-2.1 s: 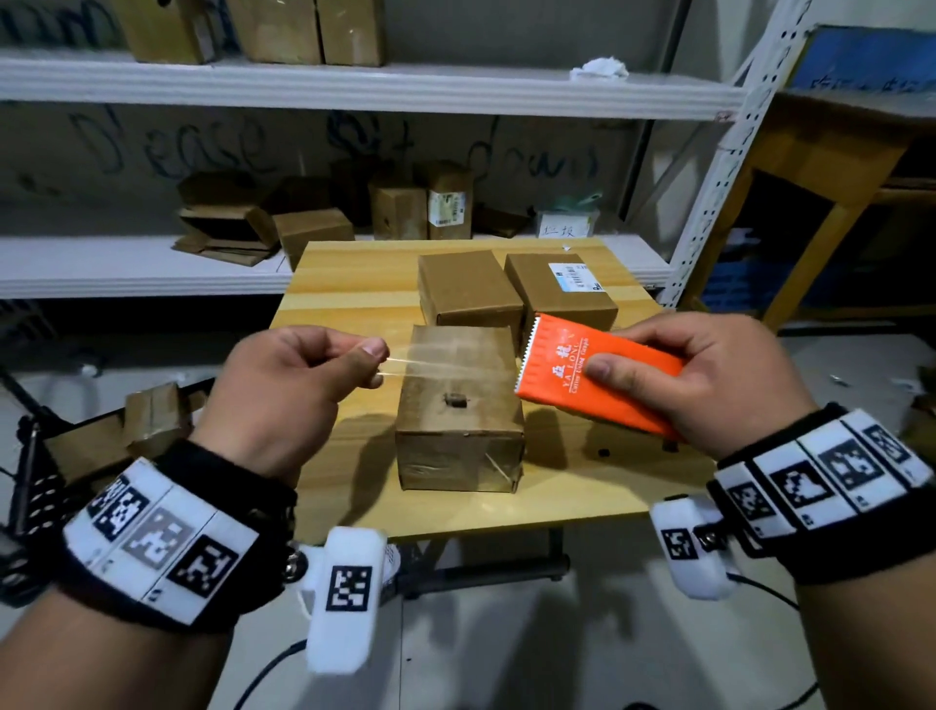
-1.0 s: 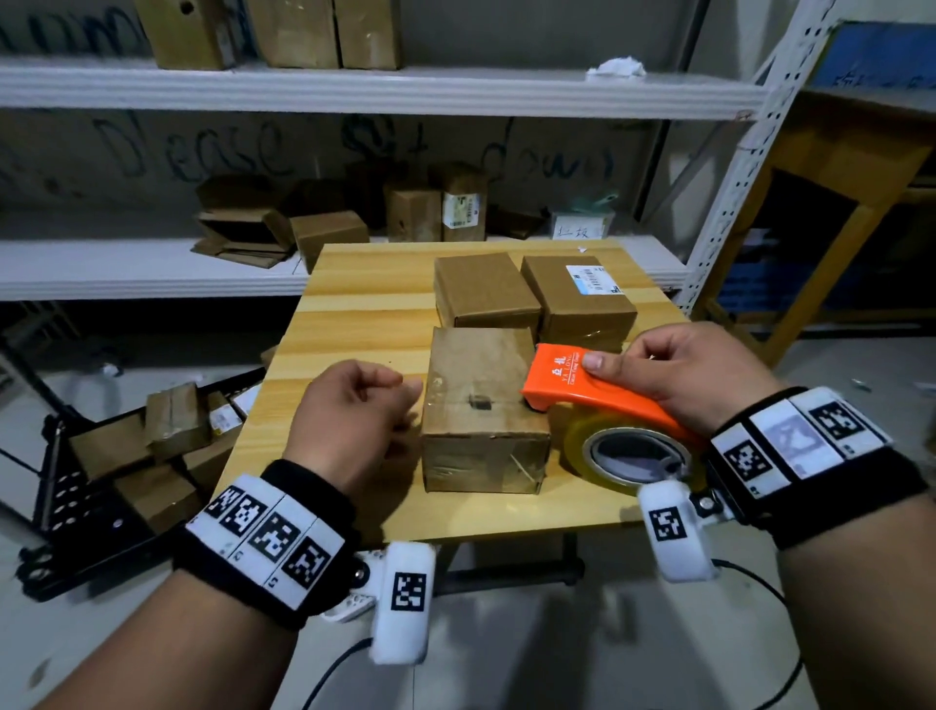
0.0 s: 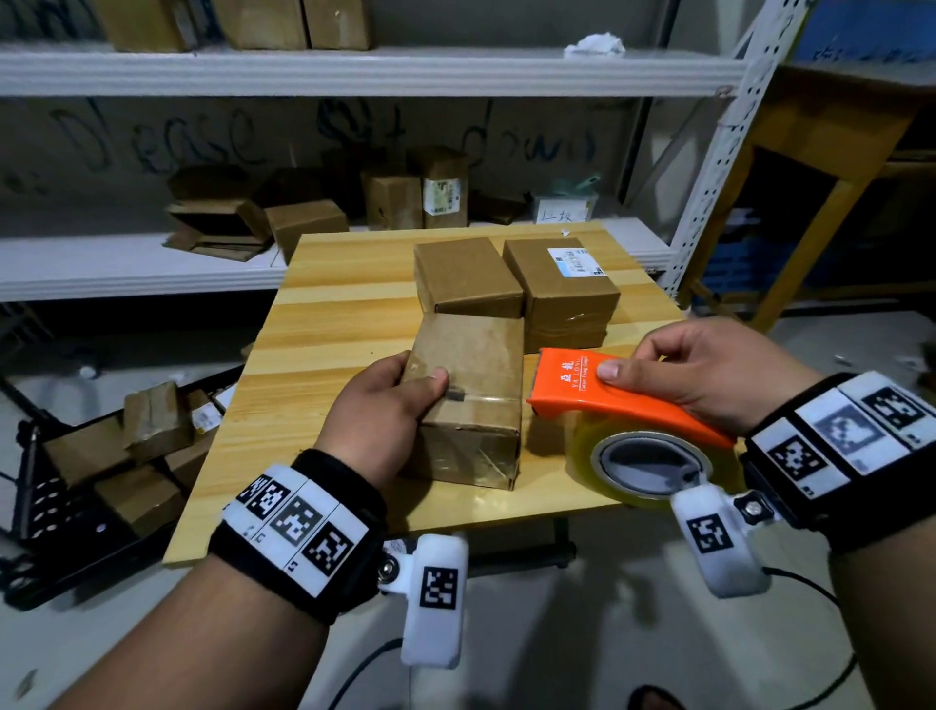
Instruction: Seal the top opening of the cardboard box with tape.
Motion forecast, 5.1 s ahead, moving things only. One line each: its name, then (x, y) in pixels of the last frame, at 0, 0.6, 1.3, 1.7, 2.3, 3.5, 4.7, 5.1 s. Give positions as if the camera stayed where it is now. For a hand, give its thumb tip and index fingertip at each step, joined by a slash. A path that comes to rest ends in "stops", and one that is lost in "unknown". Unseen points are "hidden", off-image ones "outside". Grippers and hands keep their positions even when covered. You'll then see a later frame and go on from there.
worn cardboard box with shipping label: (464, 398) (474, 397) (455, 378) (437, 374) (406, 375) (379, 376) (409, 378) (407, 374)
orange tape dispenser with clear tape roll: (632, 426) (640, 430) (622, 423) (608, 421) (545, 417) (530, 423) (510, 414) (500, 410)
left hand: (441, 372)/(452, 364) (492, 374)/(449, 356) (484, 397)/(410, 347) (441, 367)/(381, 347) (376, 367)/(378, 369) (420, 409)/(364, 347) (360, 358)/(369, 385) (410, 374)/(384, 328)
right hand: (596, 370)/(622, 388) (598, 362)/(638, 389) (593, 354)/(626, 386) (577, 353)/(608, 382) (503, 345)/(543, 377) (491, 347)/(515, 386) (475, 340)/(501, 377) (463, 333)/(491, 370)

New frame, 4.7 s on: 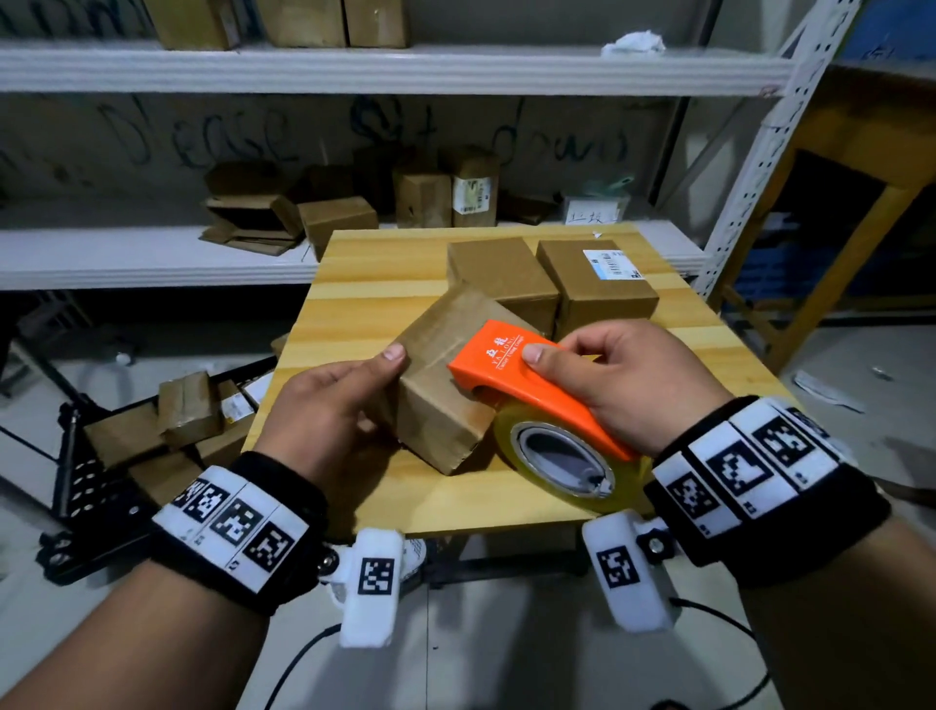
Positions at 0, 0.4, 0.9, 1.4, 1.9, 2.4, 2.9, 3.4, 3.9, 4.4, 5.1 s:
worn cardboard box with shipping label: (450, 378) (451, 373) (458, 374) (463, 384) (468, 383) (459, 372) (459, 366) (462, 367) (442, 359) (451, 369) (458, 368)
orange tape dispenser with clear tape roll: (551, 417) (541, 414) (544, 410) (615, 437) (635, 445) (570, 417) (553, 414) (565, 406) (614, 429) (608, 453) (601, 444)
left hand: (400, 355)/(407, 382) (451, 374)/(423, 326) (489, 453)/(421, 349) (489, 449)/(419, 347) (494, 440)/(419, 340) (451, 372)/(416, 354) (492, 422)/(428, 325) (476, 451)/(419, 333) (457, 424)/(390, 339) (463, 414)/(403, 347) (483, 394)/(443, 332)
right hand: (519, 341)/(542, 380) (506, 334)/(531, 372) (511, 334)/(534, 373) (578, 355)/(598, 397) (595, 365)/(617, 411) (554, 335)/(557, 387) (536, 324)/(544, 385) (552, 318)/(550, 367) (588, 339)/(595, 391) (577, 370)/(591, 422) (562, 364)/(589, 413)

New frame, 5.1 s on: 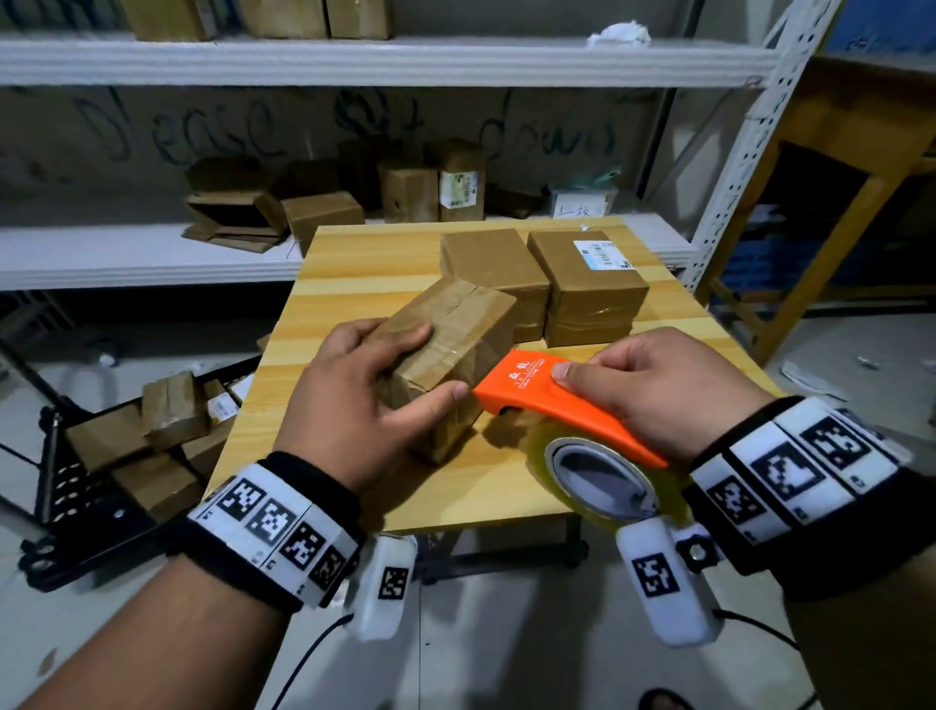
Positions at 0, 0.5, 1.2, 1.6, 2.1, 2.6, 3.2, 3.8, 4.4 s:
worn cardboard box with shipping label: (440, 363) (443, 366) (439, 365) (429, 363) (429, 356) (433, 382) (439, 391) stops
orange tape dispenser with clear tape roll: (584, 436) (624, 450) (682, 474) (621, 460) (551, 450) (528, 457) (530, 458) (612, 508) (631, 478)
left hand: (464, 389)/(425, 327) (457, 390)/(424, 326) (456, 387)/(424, 324) (409, 339)/(394, 301) (385, 315)/(380, 313) (379, 305)/(382, 359) (429, 346)/(407, 337) (424, 344)/(405, 340) (421, 342)/(402, 337)
right hand: (544, 356)/(571, 405) (583, 361)/(608, 413) (619, 378)/(654, 429) (579, 363)/(602, 422) (514, 363)/(540, 404) (492, 372)/(523, 417) (492, 371)/(522, 411) (552, 404)/(585, 458) (549, 388)/(610, 423)

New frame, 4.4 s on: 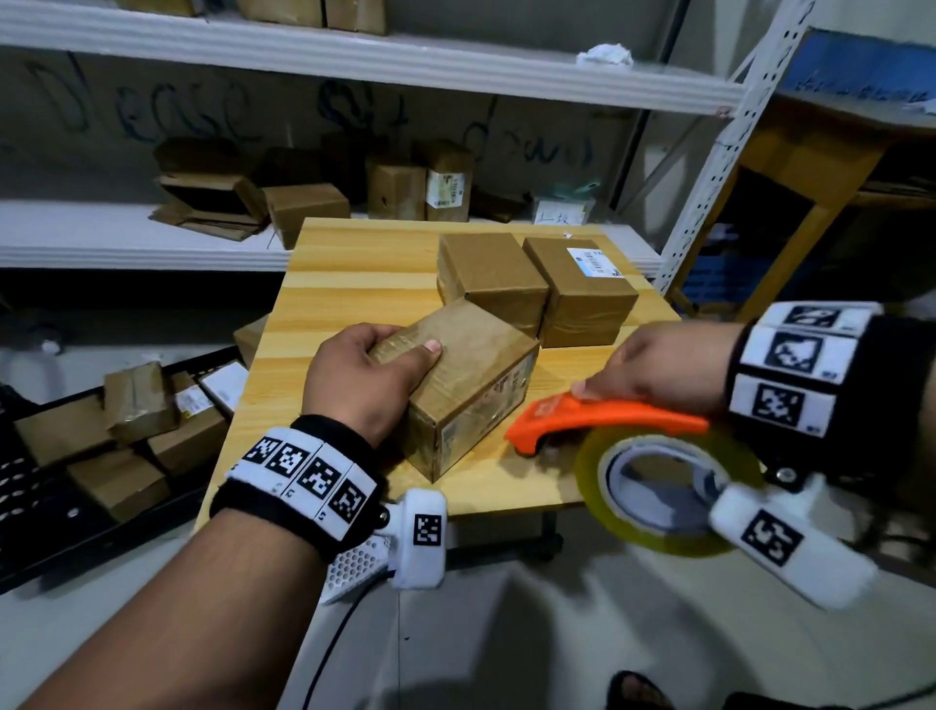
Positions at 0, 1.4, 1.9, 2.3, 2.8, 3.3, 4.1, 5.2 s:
worn cardboard box with shipping label: (456, 385) (462, 380) (462, 382) (480, 394) (469, 395) (467, 404) stops
orange tape dispenser with clear tape roll: (641, 468) (649, 398) stops
left hand: (437, 338)/(415, 333) (437, 336)/(417, 337) (438, 338)/(417, 338) (438, 331)/(428, 350) (410, 310)/(411, 375) (462, 355)/(463, 360) (427, 348)/(445, 352) (452, 353)/(457, 354)
right hand: (563, 386)/(617, 419) (515, 384)/(512, 380) (484, 407)/(501, 402) (562, 331)/(556, 323) (477, 352)/(553, 310) (508, 316)/(503, 324) (475, 398)/(517, 329) (485, 353)/(527, 305)

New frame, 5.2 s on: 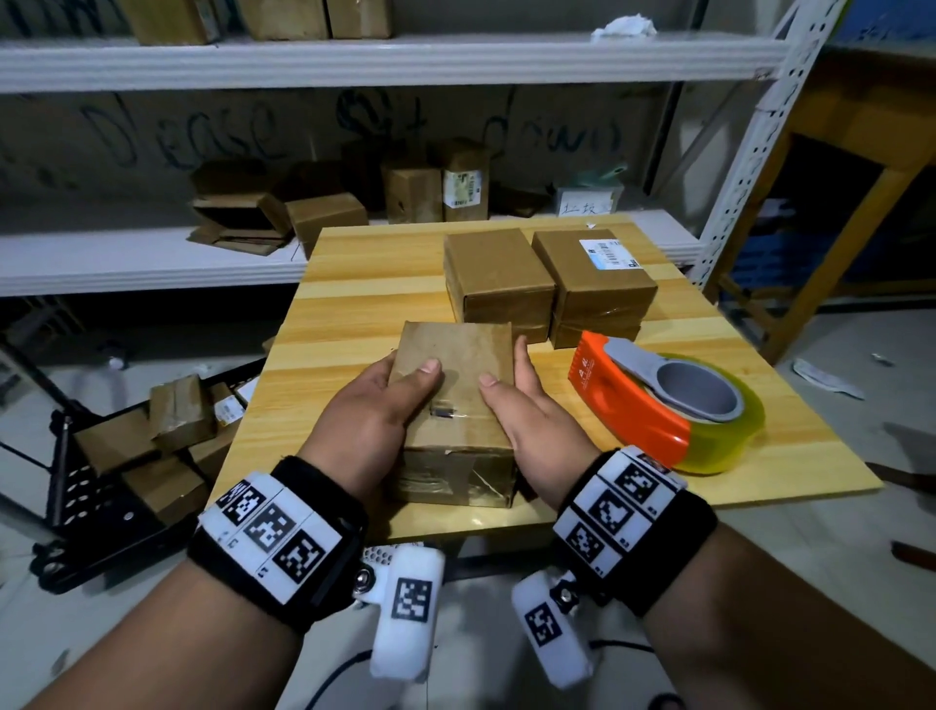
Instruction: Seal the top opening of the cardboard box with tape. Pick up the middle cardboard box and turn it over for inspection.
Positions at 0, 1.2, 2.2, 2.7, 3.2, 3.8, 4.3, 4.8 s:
worn cardboard box with shipping label: (453, 413) (451, 413) (435, 388) (400, 366) (370, 318) (368, 299) stops
left hand: (437, 362)/(448, 361) (430, 415)/(442, 354) (393, 380)/(393, 331) (348, 350)/(341, 306) (325, 310)/(333, 290) (314, 282)/(321, 265) (314, 277)/(323, 255) (388, 256)/(388, 237)
right hand: (467, 360)/(522, 306) (475, 383)/(490, 334) (482, 380)/(486, 353) (468, 346)/(467, 324) (422, 322)/(423, 301) (414, 324)/(413, 310) (414, 315)/(413, 311) (518, 299)/(508, 290)

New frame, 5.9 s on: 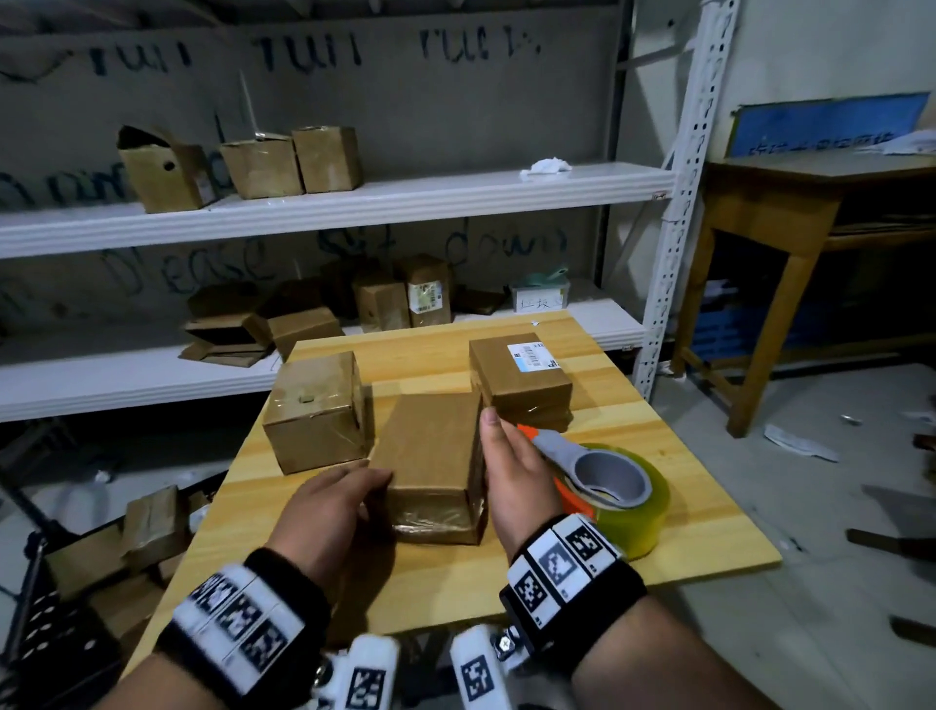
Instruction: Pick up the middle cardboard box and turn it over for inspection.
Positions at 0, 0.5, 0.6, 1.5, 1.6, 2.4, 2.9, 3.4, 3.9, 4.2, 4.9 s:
cardboard box with torn label and hole: (430, 467) (408, 473) (405, 475) (384, 474) (385, 475) (404, 483) (410, 514) (414, 514) (415, 518) stops
left hand: (391, 475)/(400, 478) (335, 523)/(352, 477) (336, 520)/(344, 467) (306, 473)/(354, 459) (311, 479)/(360, 463) (345, 470)/(361, 487) (355, 484)/(357, 471) (358, 501)/(361, 474) (369, 444)/(366, 438) (380, 461)/(395, 457) (380, 460)/(389, 454)
right hand: (482, 393)/(465, 408) (449, 471)/(468, 441) (443, 472)/(453, 439) (433, 473)/(448, 437) (431, 479)/(445, 439) (442, 479)/(458, 426) (446, 483)/(450, 445) (446, 483)/(454, 443) (400, 442)/(454, 423) (402, 463)/(429, 446) (408, 463)/(436, 441)

